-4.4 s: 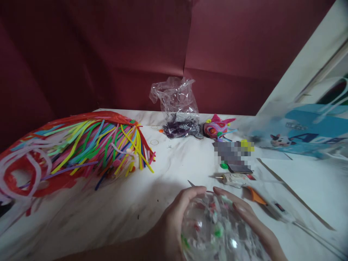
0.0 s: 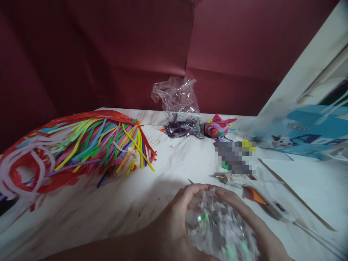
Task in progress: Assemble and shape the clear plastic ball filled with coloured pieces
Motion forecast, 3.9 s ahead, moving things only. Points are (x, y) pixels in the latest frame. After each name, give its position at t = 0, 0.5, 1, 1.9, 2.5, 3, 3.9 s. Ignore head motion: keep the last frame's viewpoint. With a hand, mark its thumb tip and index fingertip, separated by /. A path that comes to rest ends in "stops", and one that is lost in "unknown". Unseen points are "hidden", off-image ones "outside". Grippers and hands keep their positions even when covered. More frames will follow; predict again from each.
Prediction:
clear plastic half-ball with white flecks: (233, 225) (234, 226) (233, 229) (232, 230) (232, 231) (232, 224) (220, 219)
left hand: outside/(213, 189) outside/(213, 192) outside/(213, 192) (215, 230)/(211, 191) outside/(212, 192) outside/(205, 185) (213, 201)/(211, 201)
right hand: outside/(226, 198) (239, 256)/(221, 199) (209, 222)/(205, 197) (208, 242)/(205, 203) (206, 210)/(200, 196) (244, 255)/(210, 189) (230, 258)/(210, 184)

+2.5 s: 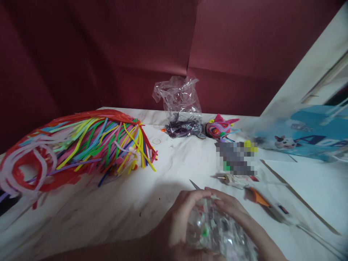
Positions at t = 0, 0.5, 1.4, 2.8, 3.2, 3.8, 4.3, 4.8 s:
clear plastic half-ball with green and yellow pieces: (205, 228) (208, 232) (204, 229) (208, 235) (207, 237) (208, 234) (206, 234) (186, 202)
clear plastic half-ball with white flecks: (234, 233) (235, 227) (223, 221) (227, 227) (227, 229) (228, 226) (225, 226) (214, 205)
left hand: outside/(214, 193) outside/(206, 186) (215, 203)/(212, 202) (204, 183)/(224, 219) (211, 191)/(216, 204) (206, 186)/(219, 210) (204, 187)/(218, 213) (180, 162)/(179, 163)
right hand: (208, 211)/(201, 197) (247, 259)/(212, 190) outside/(212, 185) (236, 237)/(212, 187) (230, 230)/(208, 186) (233, 233)/(210, 187) (227, 224)/(208, 184) (210, 206)/(209, 179)

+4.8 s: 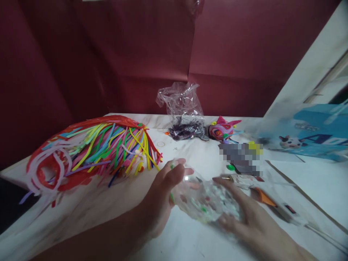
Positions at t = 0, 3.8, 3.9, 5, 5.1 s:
clear plastic half-ball with green and yellow pieces: (190, 196) (208, 203) (207, 204) (190, 188) (193, 193)
clear plastic half-ball with white flecks: (219, 202) hidden hidden (237, 189) (242, 187)
left hand: (184, 159)/(184, 162) (199, 174)/(191, 178) (199, 176)/(193, 181) (189, 158)/(182, 168) (194, 162)/(187, 174)

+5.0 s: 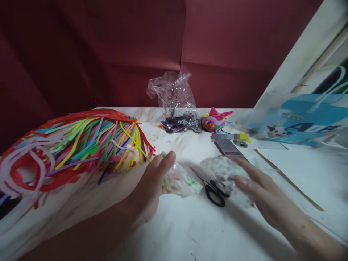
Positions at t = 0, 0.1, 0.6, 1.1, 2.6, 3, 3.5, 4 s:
clear plastic half-ball with green and yellow pieces: (181, 181) (184, 185) (203, 201) (204, 204) (203, 211) (193, 195) (185, 177) (192, 187)
clear plastic half-ball with white flecks: (227, 178) (232, 177) (220, 191) (220, 194) (218, 202) (208, 185) (207, 178) (215, 183)
left hand: (179, 150)/(174, 161) (184, 155)/(179, 166) (199, 173)/(207, 178) (196, 168)/(210, 184) (199, 176)/(200, 177) (190, 158)/(195, 163) (207, 189)/(194, 156) (215, 227)/(194, 157)
right hand: (230, 173)/(219, 159) (241, 163)/(219, 160) (232, 181)/(212, 165) (234, 189)/(212, 164) (227, 209)/(208, 170) (214, 205)/(200, 157) (214, 191)/(205, 147) (214, 175)/(209, 159)

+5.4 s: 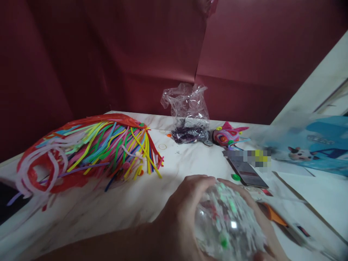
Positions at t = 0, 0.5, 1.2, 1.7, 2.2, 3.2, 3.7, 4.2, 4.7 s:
clear plastic half-ball with green and yellow pieces: (215, 228) (205, 213) (201, 210) (205, 212) (204, 212) (204, 211) (203, 211) (203, 207) (213, 219)
clear plastic half-ball with white flecks: (239, 216) (222, 215) (216, 204) (217, 202) (217, 202) (218, 204) (217, 203) (226, 209) (237, 213)
left hand: outside/(213, 180) (229, 215)/(209, 184) (198, 174)/(207, 184) (206, 176)/(210, 185) (207, 176)/(208, 183) (207, 178)/(208, 182) (211, 182)/(208, 181) (227, 224)/(208, 177) outside/(215, 180)
right hand: (254, 251)/(219, 184) (226, 200)/(207, 188) (217, 204)/(207, 178) (218, 195)/(207, 175) (217, 200)/(208, 175) (217, 202)/(209, 176) (220, 202)/(212, 176) (239, 211)/(217, 170) (243, 240)/(221, 180)

